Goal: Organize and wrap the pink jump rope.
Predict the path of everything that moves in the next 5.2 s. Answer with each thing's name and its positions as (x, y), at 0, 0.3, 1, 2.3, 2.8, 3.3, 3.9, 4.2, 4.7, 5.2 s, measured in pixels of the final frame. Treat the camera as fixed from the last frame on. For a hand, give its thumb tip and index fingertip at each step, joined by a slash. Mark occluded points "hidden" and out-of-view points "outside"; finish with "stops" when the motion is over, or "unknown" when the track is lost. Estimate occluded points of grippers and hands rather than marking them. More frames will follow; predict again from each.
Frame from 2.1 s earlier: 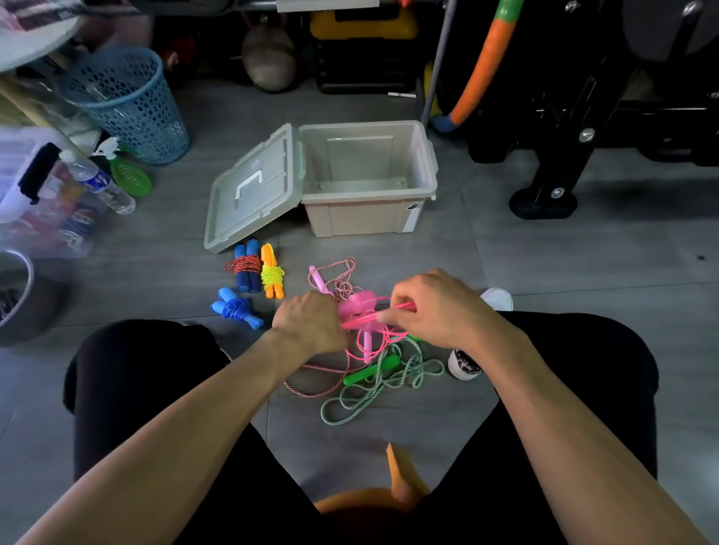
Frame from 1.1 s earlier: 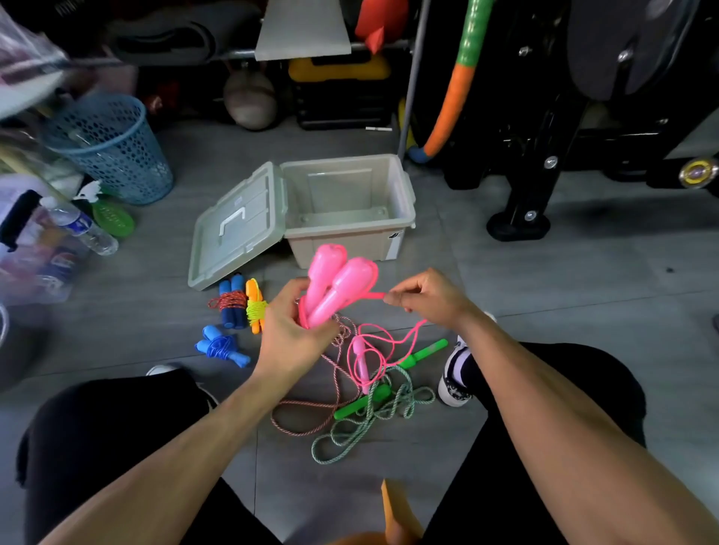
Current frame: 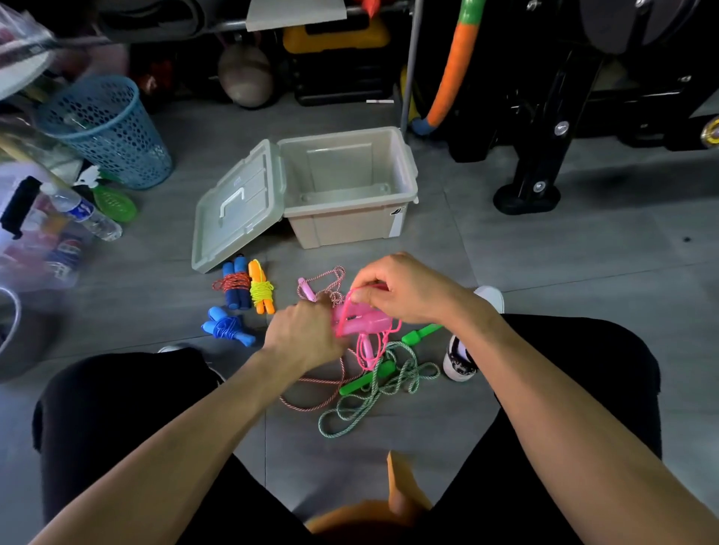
bright pink jump rope with thick handles: (357, 320) (369, 333) (336, 296) (357, 333) (315, 299) (363, 338) (358, 336) (344, 320) (329, 321) (360, 349)
left hand: (346, 325)/(322, 306) (346, 340)/(343, 310) (324, 317)/(315, 297) (342, 350)/(351, 305) (311, 312)/(297, 290) (365, 353)/(352, 317) (361, 355)/(358, 297) (353, 342)/(338, 300) (334, 330)/(313, 301) (359, 366)/(359, 320)
right hand: (352, 293)/(349, 300) (357, 289)/(368, 283) (381, 291)/(395, 302) (371, 296)/(379, 298) (361, 350)/(382, 361) (371, 285)/(374, 296) (369, 299)/(383, 307) (382, 312)/(392, 326) (362, 327)/(376, 335) (383, 303)/(391, 304)

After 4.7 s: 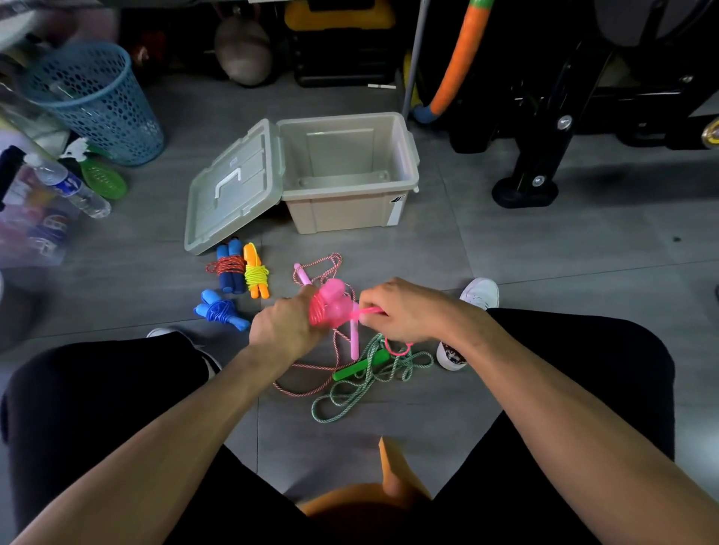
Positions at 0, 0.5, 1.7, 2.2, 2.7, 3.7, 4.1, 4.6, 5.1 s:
bright pink jump rope with thick handles: (329, 307) (361, 335) (353, 335) (372, 368) (311, 263) (355, 343) (355, 355) (301, 264) (324, 268)
left hand: (334, 316)/(313, 286) (359, 352)/(361, 306) (348, 350)/(348, 305) (359, 385)/(363, 349) (337, 280)/(316, 280) (325, 330)/(331, 324) (338, 348)/(352, 327) (328, 288)/(319, 294) (317, 295)/(312, 296)
right hand: (363, 313)/(377, 321) (385, 290)/(393, 291) (379, 276)/(382, 290) (370, 256)/(374, 266) (368, 286)/(369, 303) (346, 321)/(361, 324) (356, 291)/(361, 288) (363, 279)/(364, 292) (333, 299)/(344, 308)

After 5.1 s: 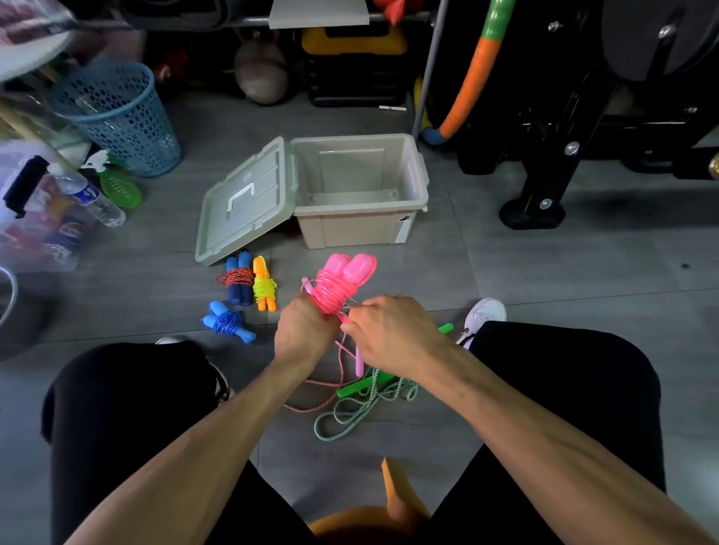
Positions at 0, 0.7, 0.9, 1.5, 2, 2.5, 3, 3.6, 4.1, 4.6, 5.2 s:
bright pink jump rope with thick handles: (336, 285) (356, 272) (358, 268) (369, 267) (373, 272) (367, 275) (353, 269) (351, 276) (367, 273) (360, 259) (363, 272)
left hand: (328, 312)/(323, 312) (340, 300)/(332, 285) (342, 296)/(334, 284) (343, 292)/(338, 273) (338, 306)/(340, 286) (345, 291)/(337, 270) (330, 289)/(321, 271) (366, 307)/(356, 239) (355, 263)/(358, 254) (343, 260)/(324, 223) (347, 293)/(340, 296)
right hand: (345, 317)/(356, 326) (375, 252)/(380, 262) (376, 248)/(395, 243) (391, 276)/(392, 259) (392, 269)/(397, 248) (394, 269)/(395, 255) (364, 280)/(369, 257) (373, 278)/(362, 260) (378, 256)/(388, 242) (355, 263)/(358, 254) (362, 285)/(369, 270)

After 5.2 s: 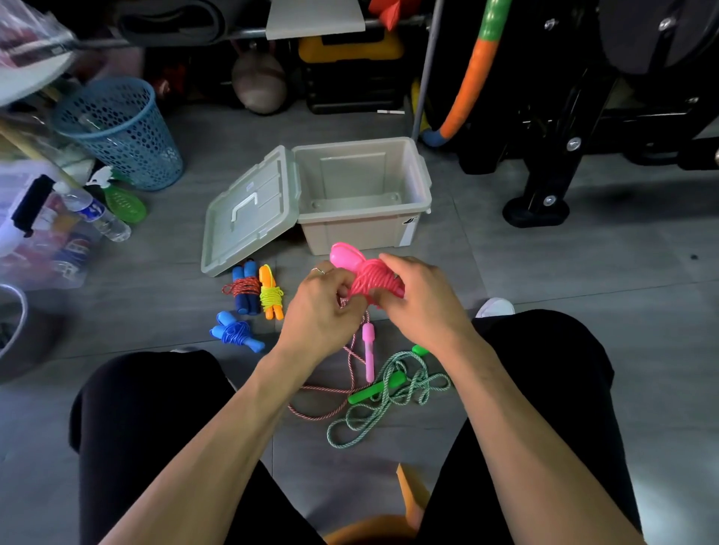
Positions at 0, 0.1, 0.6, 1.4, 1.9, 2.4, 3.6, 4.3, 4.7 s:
bright pink jump rope with thick handles: (373, 278) (375, 281) (364, 270) (359, 275) (362, 268) (348, 291) (341, 309) (331, 311) (306, 306)
left hand: (357, 300)/(351, 303) (356, 298)/(352, 303) (347, 285)/(359, 275) (348, 296)/(359, 289) (347, 284)/(362, 277) (343, 261)/(328, 254) (332, 263)/(315, 286) (309, 274)/(306, 289) (269, 279)/(278, 288)
right hand: (372, 290)/(378, 275) (373, 292)/(374, 262) (366, 289)/(374, 268) (353, 300)/(362, 283) (354, 283)/(366, 287) (364, 288)/(364, 287) (348, 309)/(368, 318) (341, 316)/(358, 310) (334, 307)/(346, 317)

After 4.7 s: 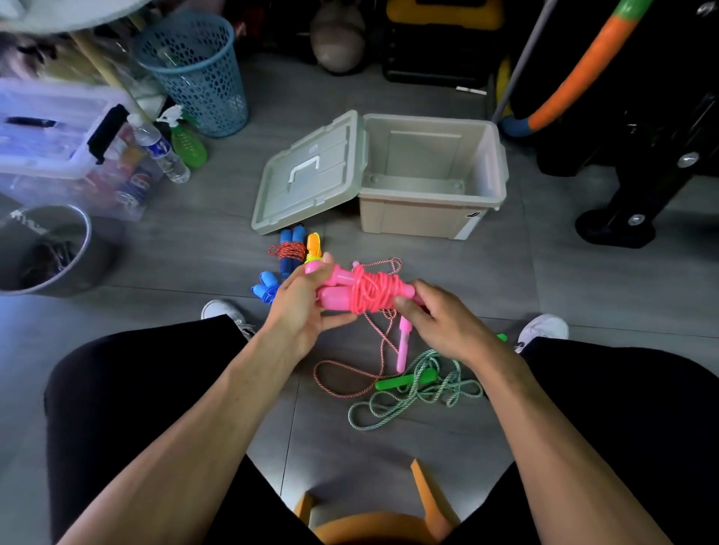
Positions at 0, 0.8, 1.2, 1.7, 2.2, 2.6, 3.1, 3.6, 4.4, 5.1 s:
bright pink jump rope with thick handles: (366, 290) (365, 302) (369, 310) (371, 298) (363, 300) (343, 305) (292, 341) (271, 323) (261, 321) (261, 321)
light pink jump rope with striped cord: (388, 331) (388, 331) (388, 331) (388, 331) (388, 331) (388, 331) (388, 331) (388, 331) (407, 295) (413, 317)
left hand: (335, 255)/(338, 264) (340, 271)/(342, 272) (353, 286)/(352, 282) (366, 270)/(350, 273) (355, 286)/(349, 281) (322, 288)/(321, 290) (279, 324)/(274, 327) (280, 324)/(282, 322) (412, 352)/(401, 350) (353, 319)/(380, 299)
right hand: (396, 297)/(404, 310) (380, 305)/(406, 322) (380, 314)/(402, 329) (386, 294)/(397, 321) (376, 289)/(390, 312) (354, 288)/(360, 304) (337, 336)/(345, 346) (344, 326)/(348, 322) (473, 360)/(473, 357) (411, 338)/(409, 302)

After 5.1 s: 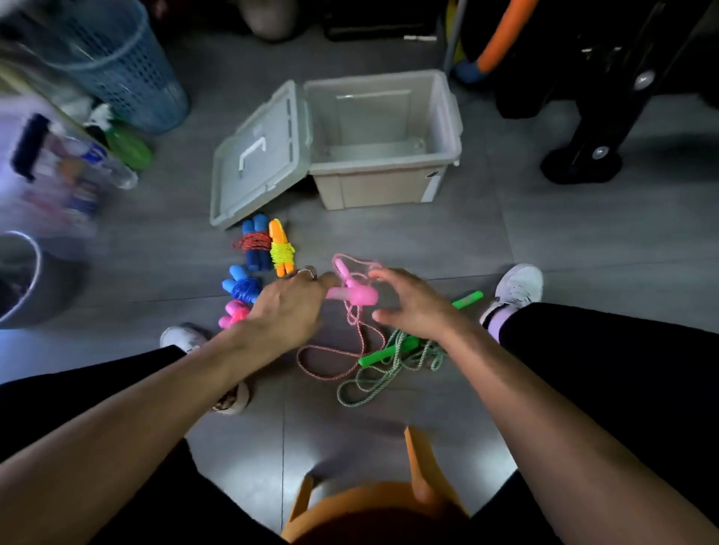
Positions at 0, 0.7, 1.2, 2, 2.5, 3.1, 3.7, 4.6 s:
light pink jump rope with striped cord: (355, 297) (309, 318) (333, 289) (332, 324) (312, 319) (327, 336) (338, 346) (334, 316)
left hand: (310, 305)/(337, 281) (285, 264)/(284, 240) (307, 262)/(332, 247) (300, 287)/(309, 271) (316, 283)/(319, 282) (351, 290)/(356, 294) (364, 296)/(364, 297) (288, 288)/(297, 278)
right hand: (374, 315)/(369, 279) (359, 259)/(377, 285) (381, 256)/(377, 272) (392, 262)/(396, 277) (368, 282)/(383, 298) (363, 282)/(381, 301) (362, 285)/(374, 298) (386, 278)/(396, 294)

